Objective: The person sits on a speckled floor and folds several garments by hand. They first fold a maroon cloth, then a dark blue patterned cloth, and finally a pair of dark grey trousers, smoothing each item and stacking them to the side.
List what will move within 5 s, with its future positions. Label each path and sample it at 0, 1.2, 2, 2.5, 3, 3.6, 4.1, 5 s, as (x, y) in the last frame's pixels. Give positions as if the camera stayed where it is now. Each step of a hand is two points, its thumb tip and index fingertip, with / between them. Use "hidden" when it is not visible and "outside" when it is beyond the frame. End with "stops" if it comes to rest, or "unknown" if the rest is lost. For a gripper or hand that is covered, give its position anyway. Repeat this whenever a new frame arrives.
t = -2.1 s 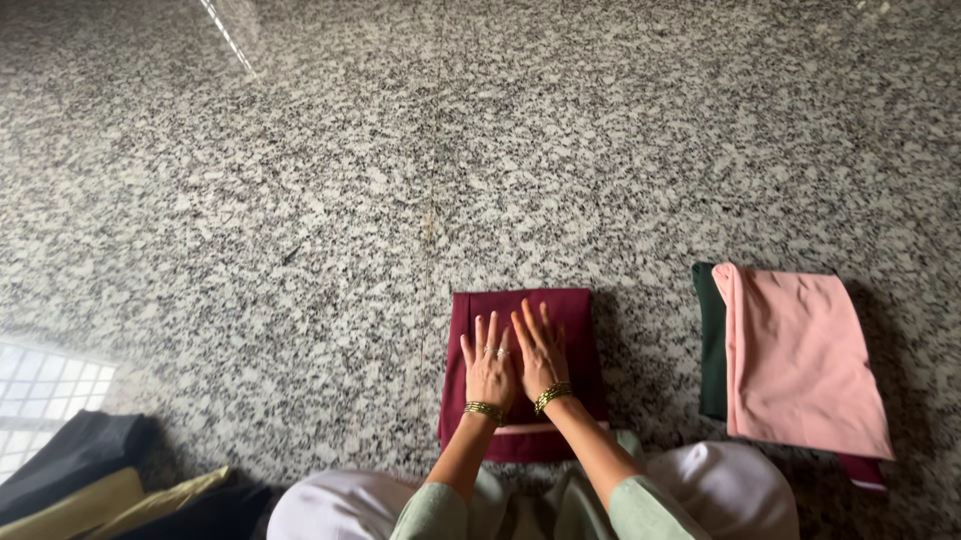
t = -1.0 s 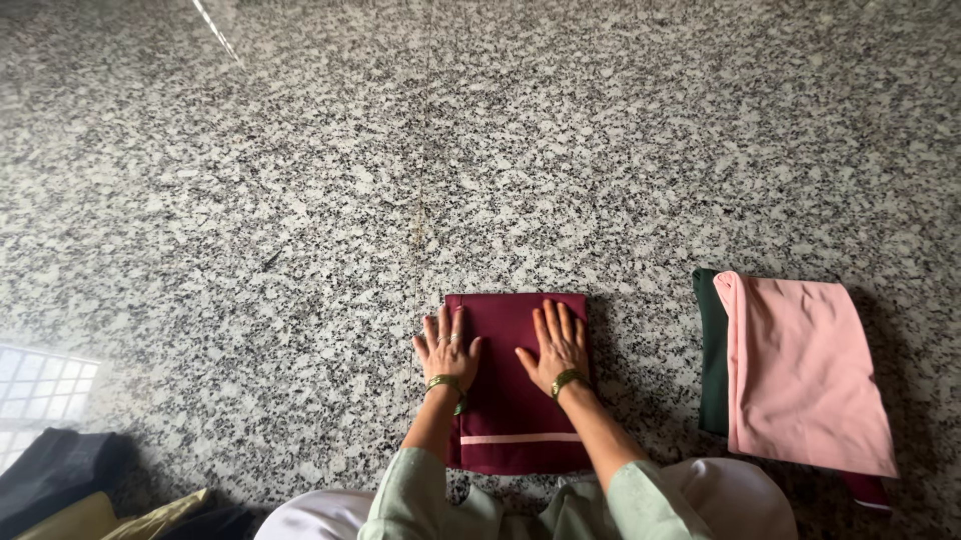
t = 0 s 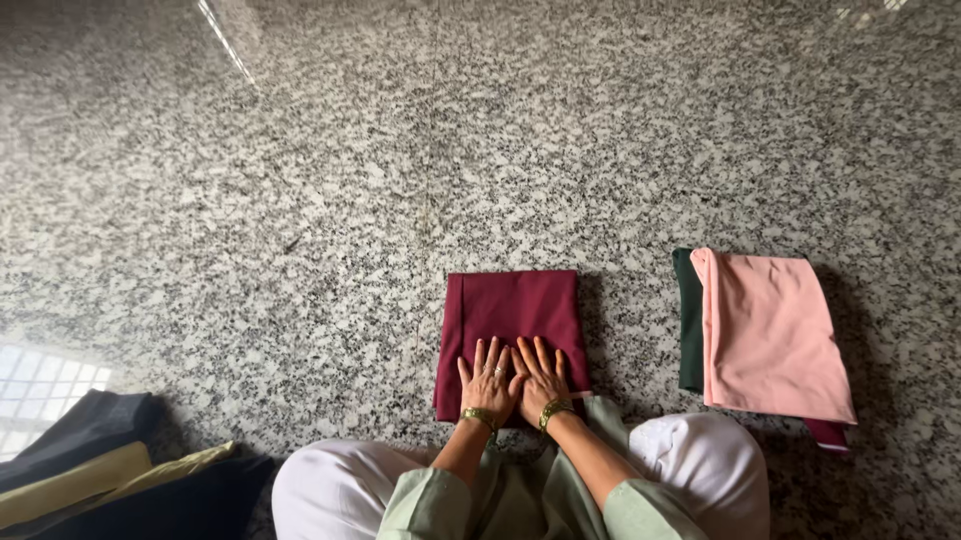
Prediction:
left hand: (522, 374)/(504, 345) (512, 370)/(486, 339) (516, 365)/(507, 341) (515, 364)/(505, 339) (515, 365)/(496, 336) (470, 350)/(437, 334) (520, 355)/(510, 328) (498, 311)/(477, 285)
right hand: (522, 384)/(515, 347) (534, 361)/(558, 328) (525, 379)/(519, 338) (516, 378)/(518, 337) (522, 371)/(530, 333) (560, 347)/(586, 322) (536, 367)/(519, 332) (532, 313)/(551, 281)

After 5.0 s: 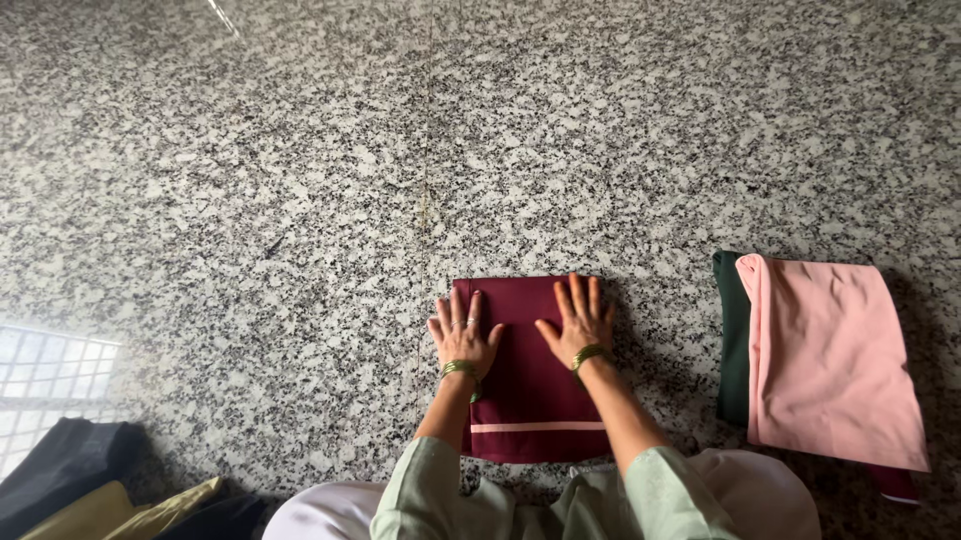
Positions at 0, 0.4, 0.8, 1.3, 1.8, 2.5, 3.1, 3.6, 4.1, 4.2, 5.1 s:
maroon cloth with pink stripe: (529, 366) (529, 366) (529, 366) (529, 366) (522, 359) (522, 331) (530, 326) (596, 321) (834, 300) (805, 327) (791, 319)
left hand: (500, 323)/(475, 291) (462, 350)/(422, 326) (532, 392)/(516, 357) (508, 391)/(456, 359) (483, 369)/(458, 386) (481, 367)/(482, 370) (502, 372)/(504, 371) (475, 365)/(500, 356) (475, 365)/(496, 362) stops
right hand: (539, 322)/(561, 283) (592, 333)/(622, 300) (530, 403)/(525, 358) (554, 380)/(591, 342) (570, 367)/(596, 355) (639, 350)/(587, 339) (571, 369)/(550, 355) (624, 335)/(618, 325) (859, 371)/(838, 344) (827, 387)/(811, 369) (796, 327)/(875, 306)

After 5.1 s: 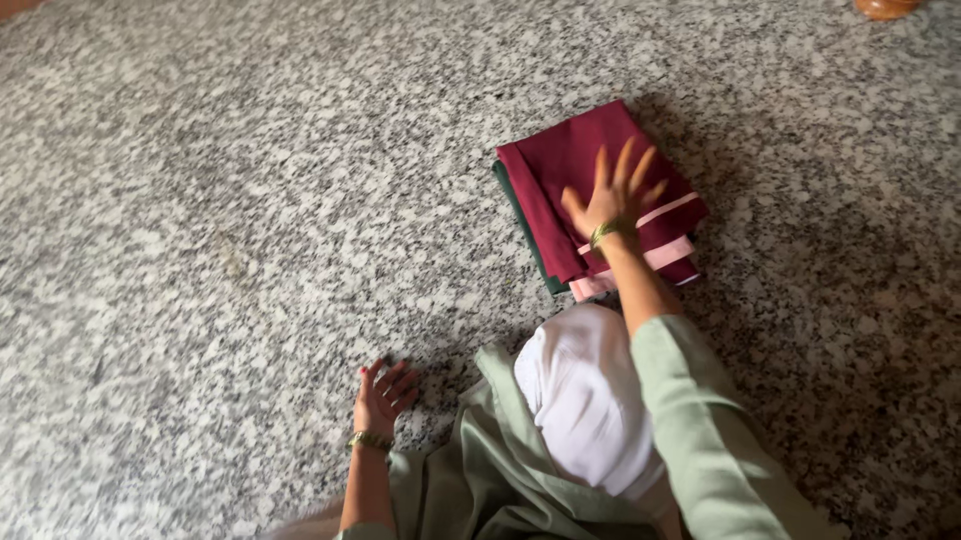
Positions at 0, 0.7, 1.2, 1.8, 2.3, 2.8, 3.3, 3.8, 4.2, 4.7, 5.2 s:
dark blue patterned cloth: hidden hidden hidden hidden outside outside outside (325, 341) (391, 348) (373, 343) (376, 342)
left hand: (360, 371)/(382, 359) (355, 371)/(377, 360) (336, 378)/(360, 363) (337, 360)/(324, 352) outside outside outside (239, 362)/(256, 342) (327, 371)/(343, 355) (339, 356)/(335, 357) (309, 351)/(316, 348)
right hand: (567, 194)/(605, 148) (572, 246)/(592, 210) (450, 342)/(443, 302) (447, 337)/(437, 293) (428, 328)/(415, 270) (428, 348)/(407, 283) (431, 347)/(403, 293) (444, 333)/(431, 289) (436, 310)/(436, 289) (411, 335)/(413, 317) (408, 298)/(418, 285)

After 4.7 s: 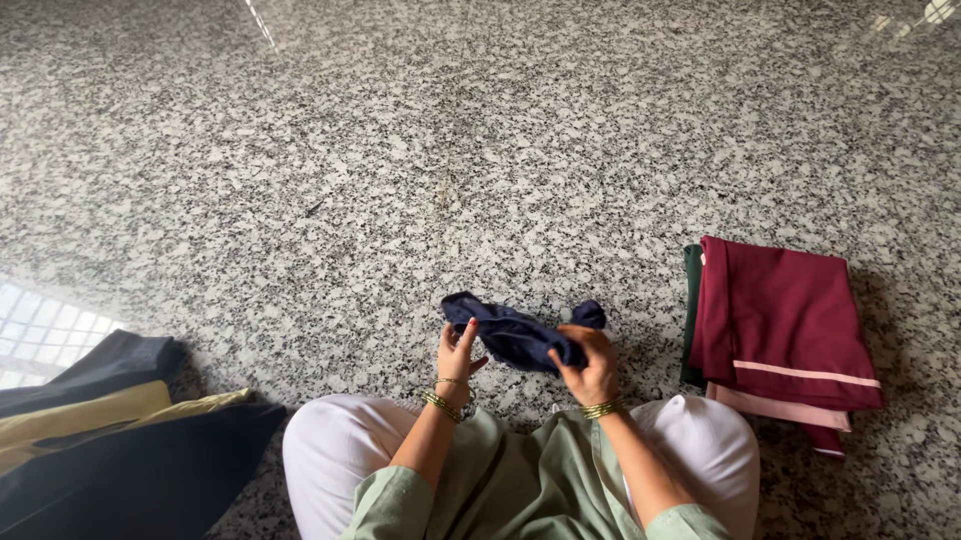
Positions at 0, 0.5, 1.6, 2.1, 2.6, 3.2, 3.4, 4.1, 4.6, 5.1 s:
dark blue patterned cloth: (520, 333) (518, 334) (537, 312) (542, 321) (549, 326) (537, 310) (537, 307) (528, 312) stops
left hand: (471, 323)/(458, 321) (451, 303)/(455, 304) (516, 379)/(521, 347) (523, 372)/(517, 356) (484, 324)/(472, 299) (481, 343)/(466, 339) (492, 334)/(483, 323) (484, 363)/(464, 354) (496, 331)/(481, 325) (495, 348)/(477, 313)
right hand: (554, 349)/(561, 336) (560, 317)/(573, 313) (552, 366)/(533, 348) (554, 372)/(537, 358) (535, 370)/(528, 361) (536, 361)/(529, 352) (531, 379)/(532, 351) (558, 374)/(544, 350) (535, 375)/(512, 354) (537, 383)/(510, 358)

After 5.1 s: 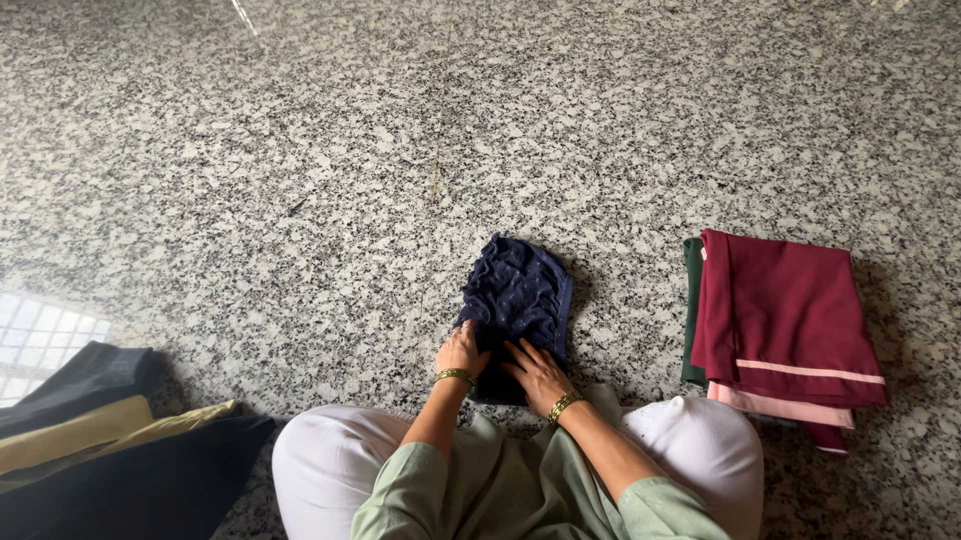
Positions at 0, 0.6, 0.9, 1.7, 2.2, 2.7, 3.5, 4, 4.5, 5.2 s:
dark blue patterned cloth: (515, 312) (514, 311) (514, 311) (512, 309) (512, 327) (523, 322) (502, 304) (512, 335) (504, 335) (502, 324)
left hand: (488, 352)/(469, 316) (477, 336)/(459, 332) (460, 325)/(454, 330) (476, 326)/(447, 311) (465, 339)/(456, 320) (463, 341)/(460, 319) (509, 308)/(516, 284) (505, 364)/(492, 300) (448, 331)/(464, 331) (448, 364)/(458, 328)
right hand: (533, 388)/(504, 363) (538, 385)/(509, 363) (537, 384)/(509, 364) (536, 369)/(514, 352) (537, 335)/(559, 322) (552, 320)/(569, 323) (526, 321)/(530, 290) (531, 360)/(544, 302) (545, 365)/(534, 361) (555, 377)/(541, 363)

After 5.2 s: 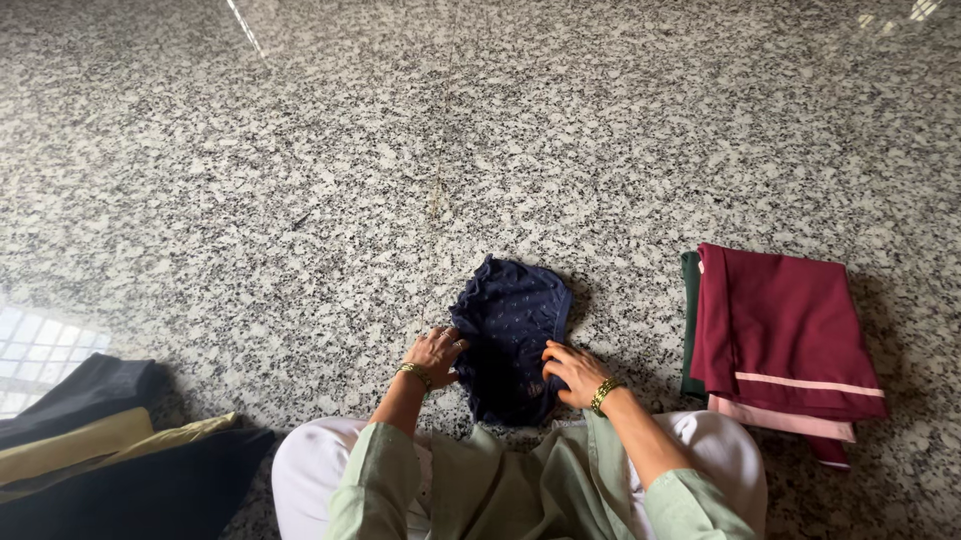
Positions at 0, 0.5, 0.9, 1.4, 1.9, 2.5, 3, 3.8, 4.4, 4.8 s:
dark blue patterned cloth: (510, 337) (520, 333) (532, 330) (532, 328) (530, 335) (529, 338) (550, 288) (515, 323) (515, 331) (514, 344)
left hand: (456, 378)/(466, 342) (456, 363)/(462, 342) (465, 332)/(469, 329) (475, 339)/(472, 333) (481, 345)/(467, 334) (468, 336)/(465, 332) (463, 321)/(474, 327) (488, 332)/(468, 307) (464, 314)/(464, 315) (467, 352)/(466, 345)
right hand: (564, 392)/(550, 378) (575, 362)/(569, 350) (589, 324)/(582, 317) (582, 326)/(586, 315) (561, 333)/(582, 315) (569, 323)/(575, 319) (538, 355)/(547, 338) (530, 404)/(525, 380) (567, 359)/(554, 350) (551, 382)/(544, 372)

